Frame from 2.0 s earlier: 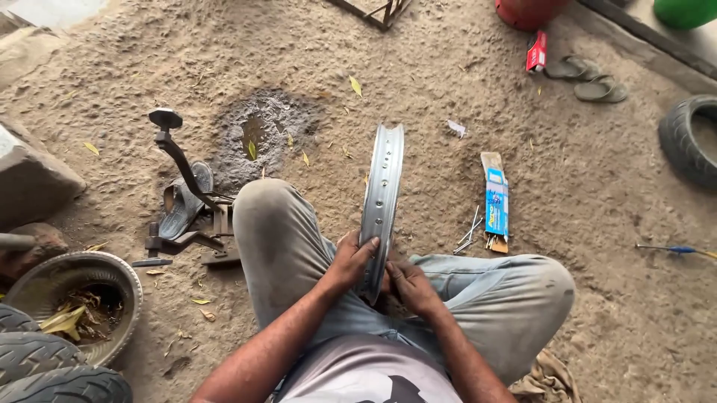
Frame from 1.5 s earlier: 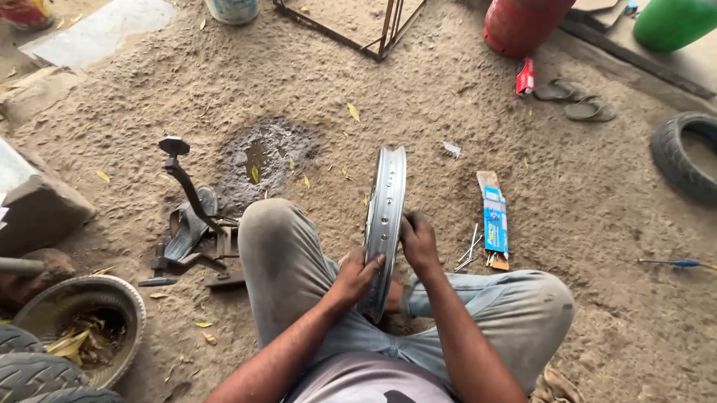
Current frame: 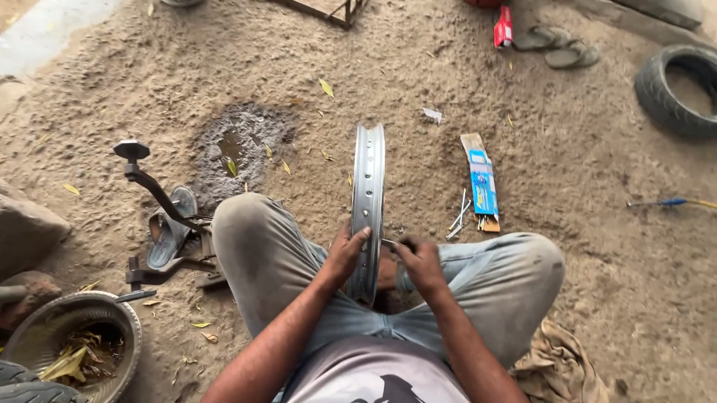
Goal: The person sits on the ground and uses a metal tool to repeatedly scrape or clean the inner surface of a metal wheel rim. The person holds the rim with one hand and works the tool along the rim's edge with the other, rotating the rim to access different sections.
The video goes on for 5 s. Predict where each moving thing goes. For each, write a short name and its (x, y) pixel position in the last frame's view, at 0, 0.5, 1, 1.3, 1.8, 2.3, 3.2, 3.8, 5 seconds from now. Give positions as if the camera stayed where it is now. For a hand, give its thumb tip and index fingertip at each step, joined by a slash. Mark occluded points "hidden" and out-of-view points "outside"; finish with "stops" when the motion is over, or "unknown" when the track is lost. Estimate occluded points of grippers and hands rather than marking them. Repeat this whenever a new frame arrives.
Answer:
small dark metal scraping tool: (393, 244) (397, 230) (388, 248) (392, 235) (394, 258) (403, 253) (396, 215) (403, 237) (399, 243)
left hand: (367, 230)/(371, 221) (369, 231)/(371, 223) (362, 234)/(364, 219) (365, 228)/(369, 221) (369, 242)/(373, 230) (370, 252)/(369, 237) (370, 252)/(373, 246) (372, 253)/(373, 252) (366, 271)/(371, 252)
right hand: (397, 246)/(396, 246) (402, 225)/(401, 232) (394, 249)/(398, 260) (397, 231)/(397, 240) (400, 265)/(405, 262) (410, 258)/(410, 254) (394, 225)/(395, 208) (405, 238)/(409, 230) (401, 248)/(408, 243)

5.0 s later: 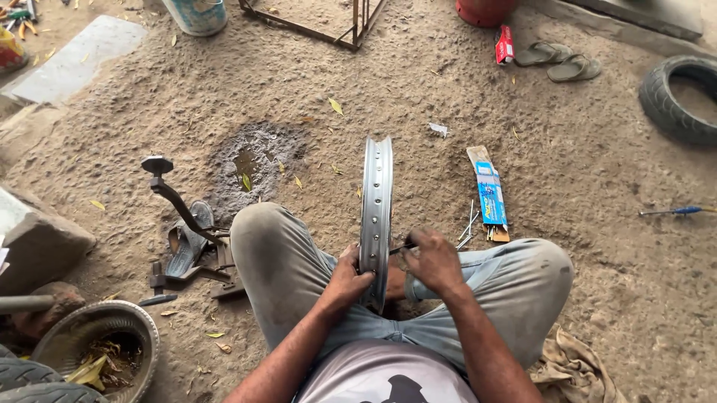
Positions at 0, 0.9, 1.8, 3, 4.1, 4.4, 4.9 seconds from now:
small dark metal scraping tool: (401, 247) (391, 273) (407, 263) (398, 217) (401, 272) (401, 267) (396, 241)
left hand: (370, 274)/(374, 256) (369, 277)/(379, 260) (370, 274)/(373, 263) (378, 232)/(380, 230) (375, 237)/(375, 237) (375, 227)/(378, 223) (374, 223)/(368, 215)
right hand: (403, 253)/(410, 248) (385, 287)/(379, 270) (410, 275)/(416, 267) (402, 205)/(401, 207) (390, 278)/(415, 256) (381, 265)/(398, 257) (394, 239)/(392, 246)

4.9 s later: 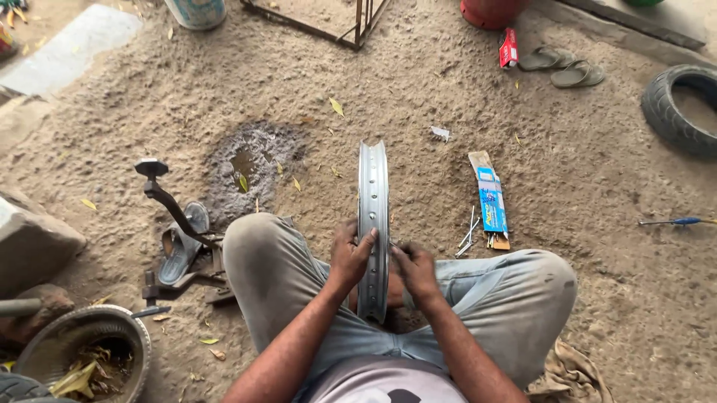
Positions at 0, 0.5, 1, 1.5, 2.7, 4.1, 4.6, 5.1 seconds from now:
small dark metal scraping tool: (397, 249) (404, 239) (403, 234) (394, 205) (395, 227) (400, 231) (391, 261) (396, 231)
left hand: (375, 231)/(369, 222) (373, 230)/(376, 232) (373, 226)/(375, 224) (376, 234)/(380, 233) (374, 239)/(377, 232) (372, 256)/(374, 249) stops
right hand: (395, 247)/(393, 253) (412, 238)/(411, 243) (409, 229)/(411, 236) (392, 194)/(392, 193) (399, 210)/(401, 222) (394, 240)/(407, 224) (386, 274)/(386, 273) (389, 239)/(398, 223)

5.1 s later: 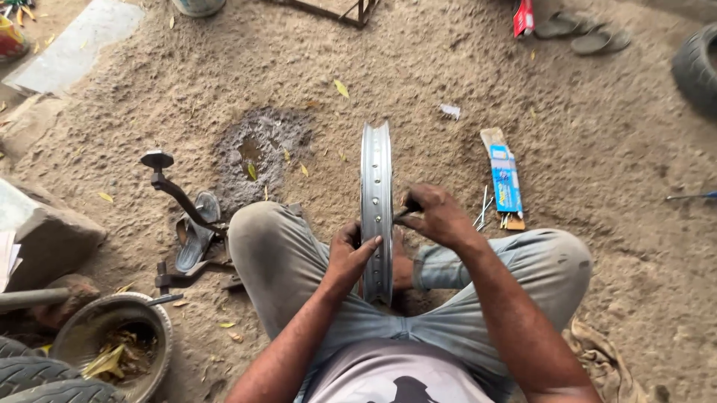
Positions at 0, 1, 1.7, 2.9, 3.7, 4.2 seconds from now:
small dark metal scraping tool: (403, 213) (401, 239) (400, 256) (420, 236) (406, 230) (396, 198)
left hand: (380, 237)/(378, 230) (377, 257)/(379, 243) (380, 254)/(384, 246) (389, 246)/(395, 248) (383, 226)/(376, 225) (381, 227)/(384, 222)
right hand: (396, 221)/(406, 205) (396, 243)/(398, 238) (391, 272)/(386, 262) (418, 246)/(424, 244) (399, 233)/(405, 241) (390, 183)/(390, 191)

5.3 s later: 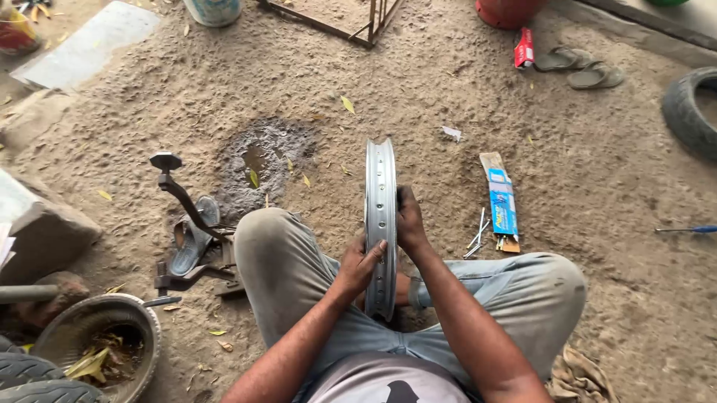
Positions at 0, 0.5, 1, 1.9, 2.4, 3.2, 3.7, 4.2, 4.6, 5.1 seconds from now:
small dark metal scraping tool: (400, 204) (401, 283) (407, 263) (408, 250) (413, 224) (409, 268) (406, 250) (404, 209) (409, 225) (406, 257)
left hand: (383, 241)/(385, 240) (383, 244)/(381, 243) (383, 241)/(373, 226) (384, 233)/(383, 233) (386, 234)/(385, 228) (386, 237)/(390, 236) (386, 237)/(387, 233) (387, 240)/(384, 229) (388, 240)/(391, 233) (383, 235)/(381, 230)
right hand: (382, 194)/(387, 192) (388, 297)/(400, 271) (410, 258)/(401, 263) (413, 257)/(406, 246) (417, 217)/(412, 216) (415, 277)/(420, 280) (401, 243)/(405, 245) (402, 185)/(404, 190) (405, 208)/(413, 218) (407, 260)/(411, 262)

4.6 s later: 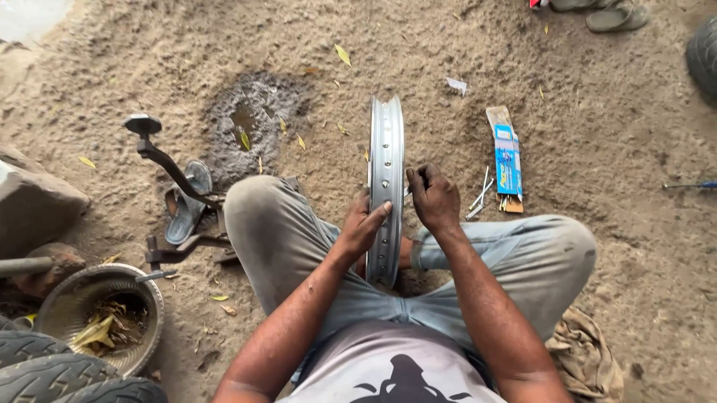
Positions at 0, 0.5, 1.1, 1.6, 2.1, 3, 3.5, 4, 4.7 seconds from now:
small dark metal scraping tool: (411, 187) (408, 221) (408, 206) (411, 217) (406, 211) (411, 191) (406, 185) (409, 203) (407, 212)
left hand: (389, 204)/(392, 195) (384, 198)/(382, 193) (383, 219)/(380, 210) (382, 222)/(382, 218) (381, 212)/(379, 202) (384, 212)/(381, 205) (384, 212)/(381, 205) (382, 213)/(382, 208) (381, 233)/(382, 221)
right hand: (408, 169)/(416, 179) (410, 223)/(413, 225) (401, 212)/(403, 203) (412, 221)/(423, 217) (404, 220)/(415, 217) (416, 193)/(414, 182) (398, 198)/(404, 184) (398, 212)/(416, 203) (406, 221)/(410, 208)

